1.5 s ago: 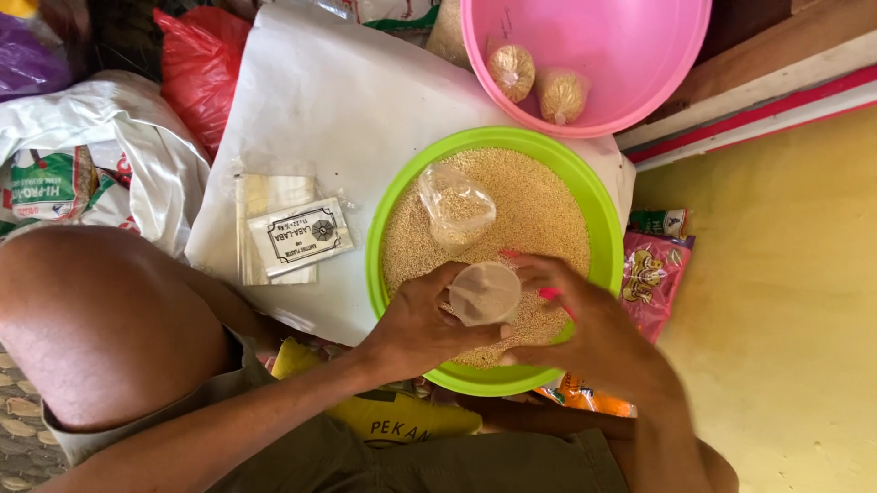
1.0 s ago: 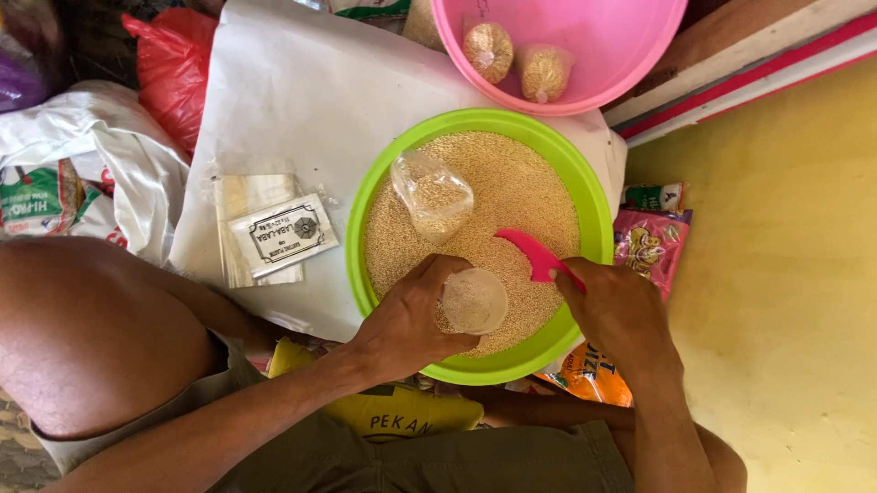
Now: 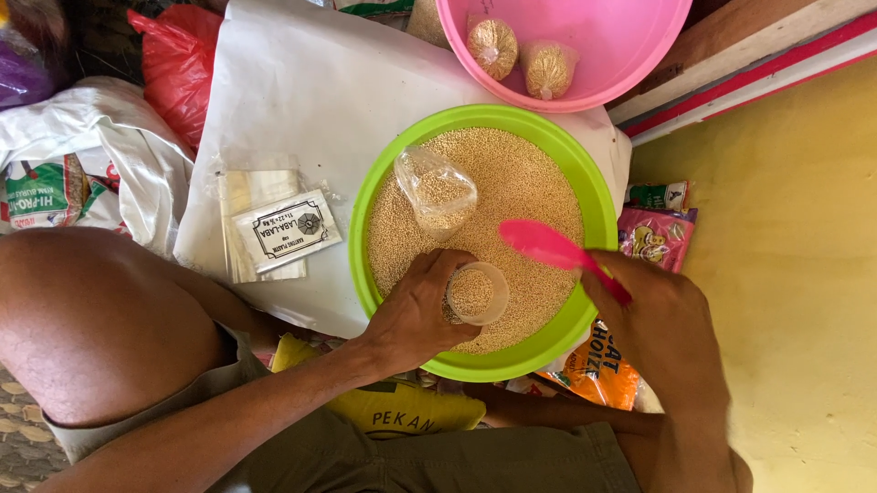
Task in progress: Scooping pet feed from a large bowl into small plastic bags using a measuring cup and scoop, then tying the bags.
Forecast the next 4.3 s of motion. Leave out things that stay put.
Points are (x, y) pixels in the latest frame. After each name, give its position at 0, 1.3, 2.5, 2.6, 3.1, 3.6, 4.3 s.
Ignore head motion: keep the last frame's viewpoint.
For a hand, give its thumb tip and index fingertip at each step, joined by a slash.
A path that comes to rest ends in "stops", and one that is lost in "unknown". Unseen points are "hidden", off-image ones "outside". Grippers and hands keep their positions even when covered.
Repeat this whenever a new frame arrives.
pink plastic scoop: (551, 248) (542, 244) (545, 240) (530, 250) (547, 260) (547, 242) (547, 249)
left hand: (472, 332)/(473, 263) (472, 330)/(475, 261) (472, 329)/(476, 259) (472, 329)/(476, 258) (470, 325)/(474, 247) (475, 324)/(475, 245) (472, 326)/(474, 256)
right hand: (589, 282)/(590, 259) (574, 269)/(580, 259) (577, 265)/(579, 252) (551, 271)/(552, 269) (589, 284)/(583, 277) (580, 262)/(576, 251) (590, 282)/(587, 265)

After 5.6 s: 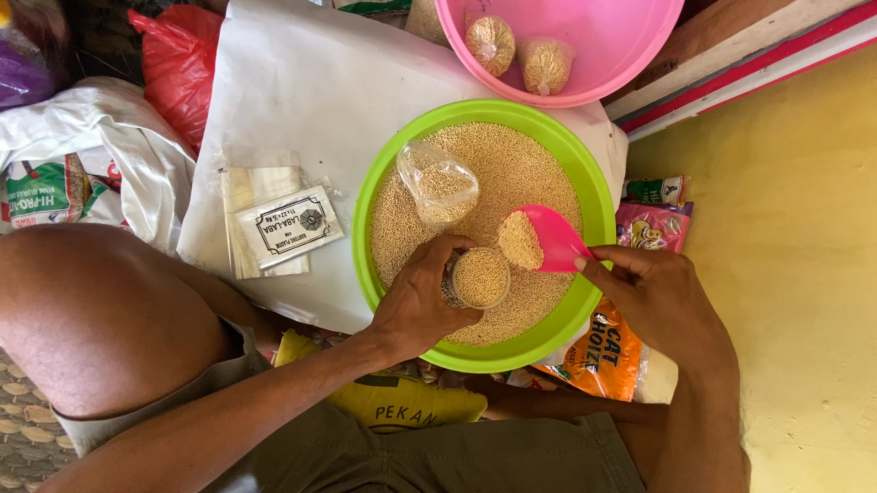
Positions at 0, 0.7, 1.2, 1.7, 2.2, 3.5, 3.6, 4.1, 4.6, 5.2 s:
clear plastic measuring cup: (480, 277) (478, 278) (481, 279) (481, 276) (479, 277) (478, 279) (479, 278) (479, 278) (480, 278) (492, 289)
pink plastic scoop: (547, 240) (540, 231) (545, 235) (548, 257) (548, 265) (533, 260) (547, 255) (542, 261) (547, 249) (511, 254)
left hand: (474, 319)/(474, 248) (474, 319)/(474, 248) (474, 309)/(474, 241) (475, 319)/(471, 246) (475, 317)/(469, 246) (476, 316)/(473, 250) (476, 318)/(473, 250) (475, 318)/(473, 250) (476, 309)/(475, 242) (489, 328)/(485, 236)
right hand: (589, 272)/(588, 258) (574, 257)/(574, 239) (585, 263)/(582, 259) (588, 294)/(589, 265) (586, 301)/(592, 277) (571, 295)/(569, 274) (584, 293)/(592, 273) (582, 300)/(583, 278) (581, 276)/(580, 267) (508, 333)/(488, 242)

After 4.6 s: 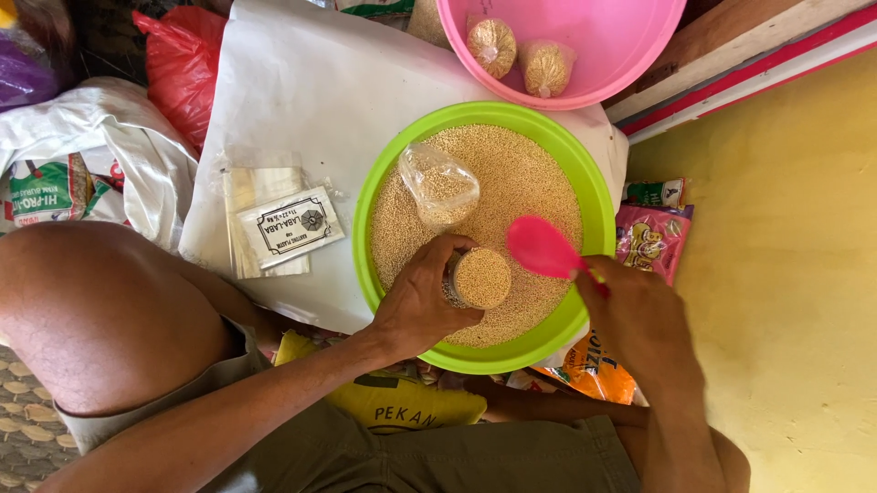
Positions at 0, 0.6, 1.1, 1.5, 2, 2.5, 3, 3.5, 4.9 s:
clear plastic measuring cup: (480, 278) (492, 289) (517, 267) (497, 258) (504, 239) (484, 222) (473, 212) stops
pink plastic scoop: (547, 249) (524, 261) stops
left hand: (476, 309)/(475, 242) (489, 328)/(485, 236) (438, 205)/(443, 195) (436, 202)/(458, 184) (435, 198)/(419, 144) (431, 198)/(440, 177) (436, 205)/(443, 177) stops
right hand: (581, 276)/(579, 268) (508, 333)/(489, 242) (520, 314)/(510, 228) (498, 305)/(489, 213) (501, 292)/(504, 197) (481, 273)/(493, 181) (469, 261)/(478, 158) (464, 259)/(476, 178) (468, 266)/(475, 182)

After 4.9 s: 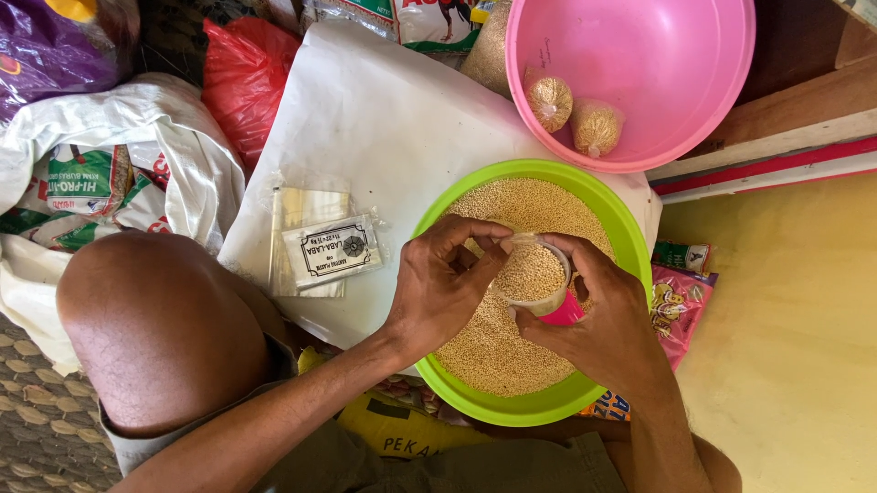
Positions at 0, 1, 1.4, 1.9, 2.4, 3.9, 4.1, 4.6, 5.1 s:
right hand: (522, 321)/(540, 241) (523, 319)/(540, 238) (522, 321)/(536, 239) (523, 321)/(542, 238) (523, 322)/(557, 231) (531, 322)/(553, 240) (533, 321)/(557, 238) stops

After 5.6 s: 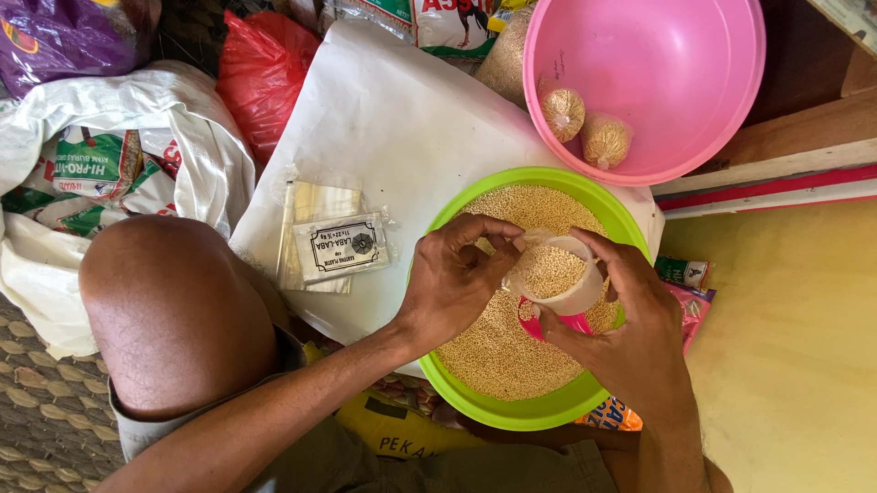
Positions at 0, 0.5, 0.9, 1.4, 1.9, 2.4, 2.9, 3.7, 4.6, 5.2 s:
clear plastic measuring cup: (562, 274) (562, 273) (564, 270) (564, 270) (558, 270) (548, 269) (536, 275) hidden hidden hidden
clear plastic bag of feed: (522, 253) (520, 254) (520, 252) (520, 253) (519, 252) (519, 252) (511, 253) (521, 262) (569, 279) (546, 294)
left hand: (512, 259)/(521, 239) (512, 257)/(521, 239) (510, 259)/(520, 239) (513, 260)/(521, 238) (513, 259)/(520, 237) (511, 258)/(520, 238) (514, 255)/(522, 237) (520, 240)/(527, 229) (559, 254)/(561, 232) (538, 303)/(557, 286)
right hand: (545, 318)/(573, 232) (547, 314)/(576, 231) (546, 311)/(579, 226) (548, 310)/(603, 209) (545, 316)/(569, 230) (541, 313)/(562, 224) (532, 312)/(530, 231) (530, 262)/(534, 249) (524, 328)/(565, 197) (573, 250)/(563, 263)

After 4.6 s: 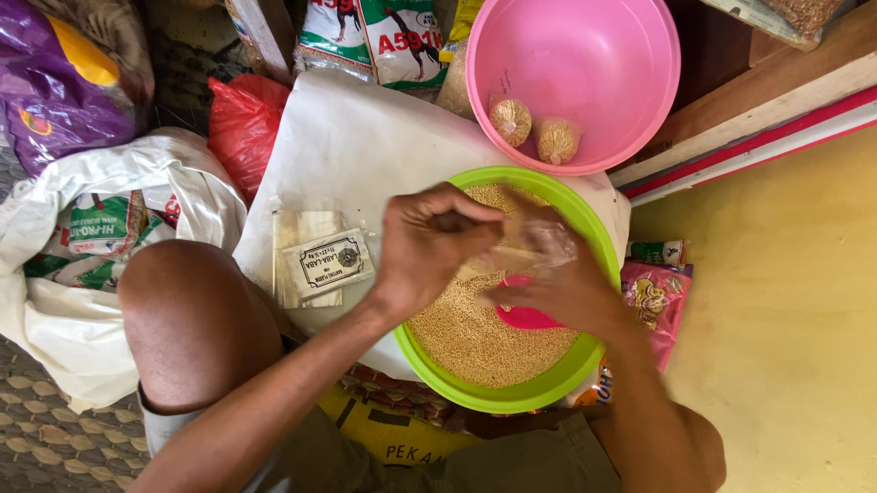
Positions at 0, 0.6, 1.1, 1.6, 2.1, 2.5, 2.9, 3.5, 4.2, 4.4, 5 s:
clear plastic bag of feed: (510, 252) (498, 272) (503, 298) (488, 311) (492, 307) (484, 268) (481, 244) (475, 259) (467, 259) stops
left hand: (499, 233)/(496, 213) (498, 286)/(512, 268) (520, 295)/(523, 285) (508, 318)/(507, 314) (500, 296)/(517, 292) (486, 227)/(495, 262) (467, 186)/(471, 222) (450, 196)/(459, 221) (432, 195)/(442, 210) (429, 192)/(439, 210) (437, 197)/(447, 218)
right hand: (483, 305)/(502, 187) (506, 225)/(503, 239) (556, 194)/(571, 248) (516, 240)/(558, 286) (546, 217)/(580, 265) (562, 211)/(569, 186) (469, 287)/(515, 219) (505, 263)/(491, 243) (521, 281)/(512, 254) (543, 272)/(527, 250) (473, 289)/(492, 249)

